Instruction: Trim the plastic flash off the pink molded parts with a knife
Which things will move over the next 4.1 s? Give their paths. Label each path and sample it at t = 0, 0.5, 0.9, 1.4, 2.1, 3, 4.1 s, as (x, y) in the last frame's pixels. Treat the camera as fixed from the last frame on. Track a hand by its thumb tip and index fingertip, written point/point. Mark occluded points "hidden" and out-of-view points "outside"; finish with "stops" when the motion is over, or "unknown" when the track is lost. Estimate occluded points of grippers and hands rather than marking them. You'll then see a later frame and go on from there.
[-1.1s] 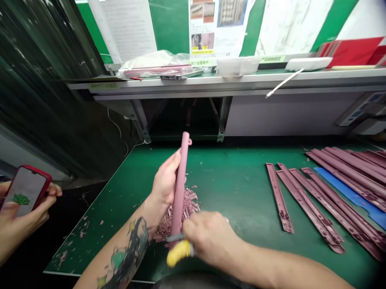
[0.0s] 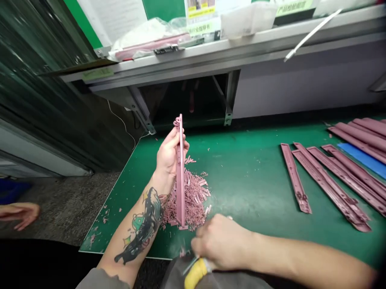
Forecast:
pink molded part with rounded tip: (181, 173) (193, 192) (181, 190) (159, 160) (110, 162) (166, 159) (163, 202)
trimming knife: (197, 258) (214, 147) (216, 161) (203, 196) (213, 183) (227, 183) (224, 178)
left hand: (184, 138)/(184, 129) (197, 164)/(196, 152) (182, 150)/(191, 145) (151, 160)/(159, 120) unknown
right hand: (195, 247)/(205, 239) (200, 164)/(212, 154) (214, 167)/(205, 166) (205, 198)/(199, 195) (214, 188)/(205, 183) (221, 192)/(217, 183) (218, 174)/(218, 176)

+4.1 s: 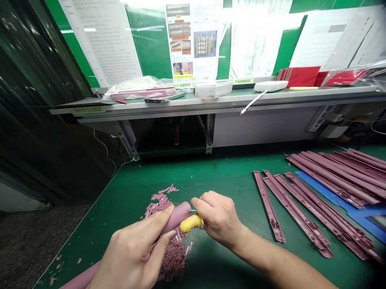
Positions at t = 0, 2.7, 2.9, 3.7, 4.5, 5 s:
pink molded part with rounded tip: (136, 245) hidden (271, 215) stops
pink molded part with screw hole: hidden (161, 206) (150, 209) (144, 223) (160, 211) (172, 220)
trimming knife: (198, 211) hidden (197, 209) (187, 200) (201, 193) (191, 182)
left hand: (171, 237)/(178, 209) (144, 210)/(154, 208) (146, 218)/(158, 211) (152, 226)/(155, 209) (160, 196)/(160, 191) (175, 202)/(178, 199)

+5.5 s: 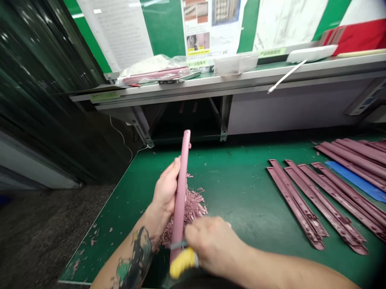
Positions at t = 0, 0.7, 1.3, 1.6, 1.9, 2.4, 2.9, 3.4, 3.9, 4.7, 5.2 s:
pink molded part with screw hole: (180, 197) (186, 199) (187, 200) (187, 206) (188, 205) (176, 181) (182, 202) (177, 197) (177, 190) (165, 164) (154, 160)
trimming knife: (186, 243) (202, 187) (232, 147) (209, 165) (210, 162) (187, 263) (211, 163) (206, 182) (202, 195) (216, 225) (240, 208)
left hand: (179, 159)/(187, 162) (188, 164)/(191, 159) (196, 177)/(196, 168) (195, 178)/(196, 172) (198, 181)/(198, 173) (180, 147)/(181, 140) (189, 164)/(190, 155) (182, 157)/(185, 153) (176, 152)/(177, 147) (146, 128)/(155, 118) (124, 143)/(124, 126)
right hand: (185, 249)/(193, 244) (204, 190)/(200, 181) (233, 157)/(224, 150) (201, 172)/(208, 171) (201, 170)/(213, 171) (183, 272)/(190, 259) (205, 169)/(202, 172) (199, 184)/(200, 189) (191, 203)/(190, 203) (184, 258)/(181, 201) (217, 214)/(211, 194)

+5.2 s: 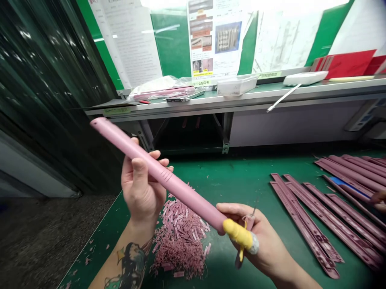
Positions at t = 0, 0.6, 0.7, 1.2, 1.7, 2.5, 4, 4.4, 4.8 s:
pink molded part with screw hole: (163, 175) (161, 180) (162, 181) (183, 206) (190, 202) (183, 202) (201, 226) (154, 182) (154, 192)
trimming knife: (247, 227) (263, 227) (262, 228) (206, 223) (200, 219) (208, 226) (236, 202) (211, 236) (200, 225)
left hand: (137, 159)/(136, 142) (132, 173)/(127, 155) (130, 173)/(125, 154) (183, 161)/(184, 154) (194, 166)/(193, 157) (188, 164)/(187, 157) (196, 217)/(209, 213) (152, 193)/(171, 175) (169, 221)/(184, 185)
right hand: (223, 233)/(217, 210) (243, 226)/(232, 200) (243, 226)/(232, 199) (204, 234)/(201, 237) (193, 231)/(206, 223) (212, 239)/(201, 237) (232, 200)/(221, 197) (209, 243)/(202, 243) (206, 229)/(200, 227)

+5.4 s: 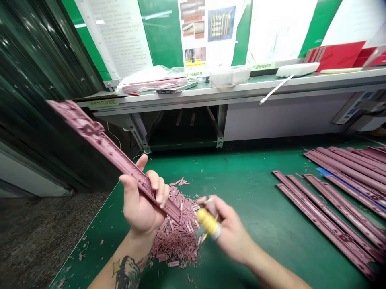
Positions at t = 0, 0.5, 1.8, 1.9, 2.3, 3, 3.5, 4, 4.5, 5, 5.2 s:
pink molded part with screw hole: (130, 169) (161, 201) (140, 204) (141, 210) (150, 231) (153, 199) (134, 200) (195, 228) (177, 188) (176, 186) (178, 189)
trimming knife: (211, 209) (224, 197) (212, 210) (214, 205) (210, 203) (212, 194) (208, 201) (239, 198) (192, 215) (195, 222) (193, 219)
left hand: (126, 173)/(151, 158) (183, 212)/(198, 195) (170, 214)/(189, 198) (172, 215)/(189, 195) (184, 222)/(192, 195) (177, 208)/(190, 190) (170, 208)/(186, 191) (193, 233)/(194, 200) (179, 167)/(180, 174) (173, 165)/(179, 166) (174, 166)/(182, 162)
right hand: (198, 219)/(195, 208) (220, 208)/(206, 204) (213, 203)/(212, 209) (212, 201)/(212, 204) (209, 198)/(215, 209) (200, 204)/(203, 195) (205, 195)/(209, 203) (228, 180)/(224, 187) (175, 255)/(195, 227) (182, 252)/(193, 236) (178, 245)/(194, 231)

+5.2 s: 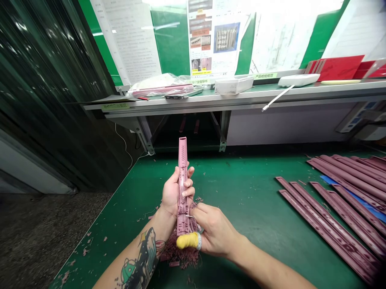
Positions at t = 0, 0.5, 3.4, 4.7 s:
trimming knife: (196, 218) (197, 252) hidden hidden
pile of pink plastic shavings: (179, 233) (179, 233) (189, 215) (145, 195)
left hand: (179, 167)/(187, 164) (182, 169)/(184, 164) (198, 241)/(183, 204) (131, 207)/(128, 184)
right hand: (182, 241)/(197, 230) (195, 239)/(184, 247) unknown

